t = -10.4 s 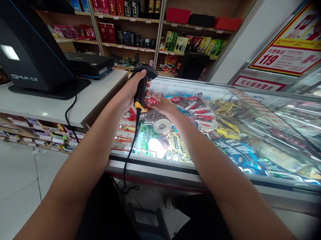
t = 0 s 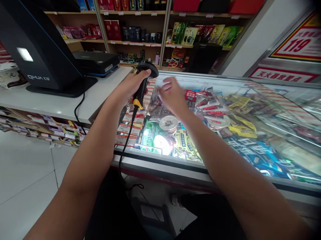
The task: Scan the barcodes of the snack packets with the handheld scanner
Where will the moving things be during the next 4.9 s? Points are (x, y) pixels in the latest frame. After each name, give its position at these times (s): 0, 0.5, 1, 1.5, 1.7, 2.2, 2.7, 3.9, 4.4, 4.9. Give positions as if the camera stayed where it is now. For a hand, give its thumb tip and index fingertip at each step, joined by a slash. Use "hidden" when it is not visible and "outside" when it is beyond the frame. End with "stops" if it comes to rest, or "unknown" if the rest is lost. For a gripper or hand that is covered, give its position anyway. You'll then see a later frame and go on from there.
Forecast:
black and yellow handheld barcode scanner: (143, 82) (145, 81) (158, 89) (159, 90) (160, 90) (161, 92) (176, 100) (212, 95) (211, 93) (200, 102)
clear snack packet with red label: hidden (156, 94) (174, 84) (173, 85) (173, 85) (187, 89) (206, 94) (182, 96) (172, 84) (161, 71)
left hand: (150, 69)/(147, 81) (152, 68)/(150, 80) (167, 70)/(166, 91) (167, 73)/(168, 92) (169, 73)/(167, 92) (162, 81)/(166, 91) (175, 94)/(180, 95) (188, 103)/(186, 102) unknown
right hand: (160, 90)/(164, 84) (141, 104)/(145, 100) (180, 80)/(178, 82) stops

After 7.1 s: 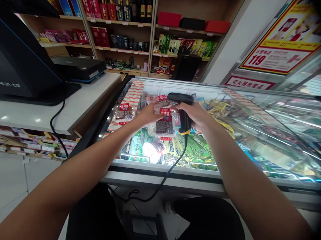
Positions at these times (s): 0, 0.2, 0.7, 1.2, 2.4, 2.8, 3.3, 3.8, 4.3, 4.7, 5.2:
black and yellow handheld barcode scanner: (184, 111) (185, 106) (177, 115) (177, 115) (191, 106) (187, 103) (176, 113) (176, 112) (182, 110) (181, 113) (182, 107)
clear snack packet with red label: hidden hidden hidden hidden hidden hidden hidden hidden hidden (161, 110) (151, 95)
clear snack packet with red label: hidden hidden hidden hidden (166, 104) (158, 93) (140, 85) (141, 85) (126, 104) (126, 107) hidden
clear snack packet with red label: (164, 123) (158, 111) (139, 92) (138, 93) (127, 110) hidden hidden hidden hidden hidden hidden
left hand: (165, 113)/(159, 107) (159, 104)/(156, 98) (136, 83)/(137, 83) (133, 86)/(133, 83) (166, 106)/(160, 104) (151, 91)/(151, 91) (135, 82)/(136, 82) (136, 83)/(137, 83) (128, 101)/(128, 93) (169, 118)/(162, 111) (150, 90)/(150, 88)
right hand: (174, 108)/(174, 108) (176, 103)/(175, 101) (163, 114)/(168, 115) (163, 113)/(169, 114) (179, 101)/(179, 104) (179, 96)/(174, 98) (161, 109)/(168, 115) (161, 109)/(168, 115) (174, 101)/(174, 106) (170, 103)/(173, 109) (171, 101)/(172, 102)

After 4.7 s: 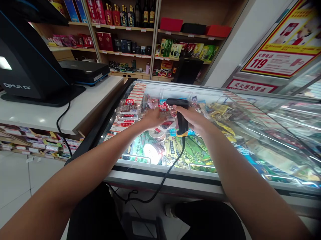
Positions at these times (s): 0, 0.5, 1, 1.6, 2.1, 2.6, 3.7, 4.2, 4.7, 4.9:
black and yellow handheld barcode scanner: (181, 115) (182, 109) (178, 117) (180, 115) (183, 111) (187, 106) (192, 106) (183, 115) (181, 109) (183, 107)
clear snack packet with red label: hidden (161, 122) (161, 122) (161, 122) (166, 120) (163, 105) (133, 106) stops
clear snack packet with red label: (161, 112) (152, 98) (144, 93) (140, 96) (130, 109) (130, 109) hidden hidden hidden hidden
clear snack packet with red label: hidden hidden hidden hidden hidden hidden (171, 108) (167, 106) (164, 105) (160, 98)
left hand: (170, 120)/(163, 113) (151, 93)/(152, 91) (143, 85)/(143, 82) (136, 86)/(135, 83) (167, 120)/(158, 110) (160, 104)/(159, 101) (130, 104)/(135, 94) (166, 126)/(162, 114) (166, 111)/(160, 105) (159, 100)/(149, 88)
right hand: (171, 105)/(173, 111) (172, 103)/(173, 104) (163, 113)/(168, 116) (167, 110)/(170, 113) (173, 103)/(175, 107) (177, 100)/(179, 105) (185, 104)/(183, 106) (172, 112)/(177, 114) (174, 105)/(173, 104) (174, 104)/(173, 103)

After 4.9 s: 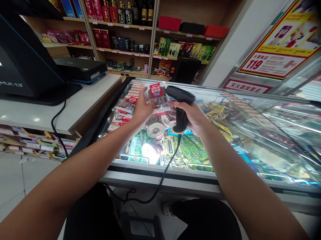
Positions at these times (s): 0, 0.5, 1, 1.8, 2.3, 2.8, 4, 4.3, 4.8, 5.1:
black and yellow handheld barcode scanner: (182, 107) (179, 114) (191, 103) (189, 107) (184, 106) (179, 115) (194, 105) (186, 104) (183, 111) (190, 108)
clear snack packet with red label: (158, 97) (144, 88) (156, 117) (154, 117) (151, 118) (151, 118) hidden hidden hidden hidden
clear snack packet with red label: hidden hidden (173, 111) (173, 111) (157, 93) (145, 86) (153, 110) (155, 116) stops
clear snack packet with red label: hidden hidden hidden hidden hidden hidden (175, 105) (163, 92) (150, 84) (153, 91)
left hand: (158, 100)/(148, 87) (148, 88)/(138, 75) (153, 115)/(158, 113) (167, 128)/(166, 117) (159, 96)/(158, 93) (146, 88)/(146, 85) (174, 120)/(166, 117) (161, 99)/(160, 98) (150, 94)/(148, 90) (152, 97)/(147, 90)
right hand: (172, 103)/(171, 102) (165, 112)/(171, 113) (184, 100)/(183, 104) (181, 102)/(178, 104) (176, 103)/(174, 102) (165, 113)/(171, 116) (185, 104)/(185, 102) (177, 104)/(176, 100) (171, 111)/(176, 113) (180, 107)/(181, 108)

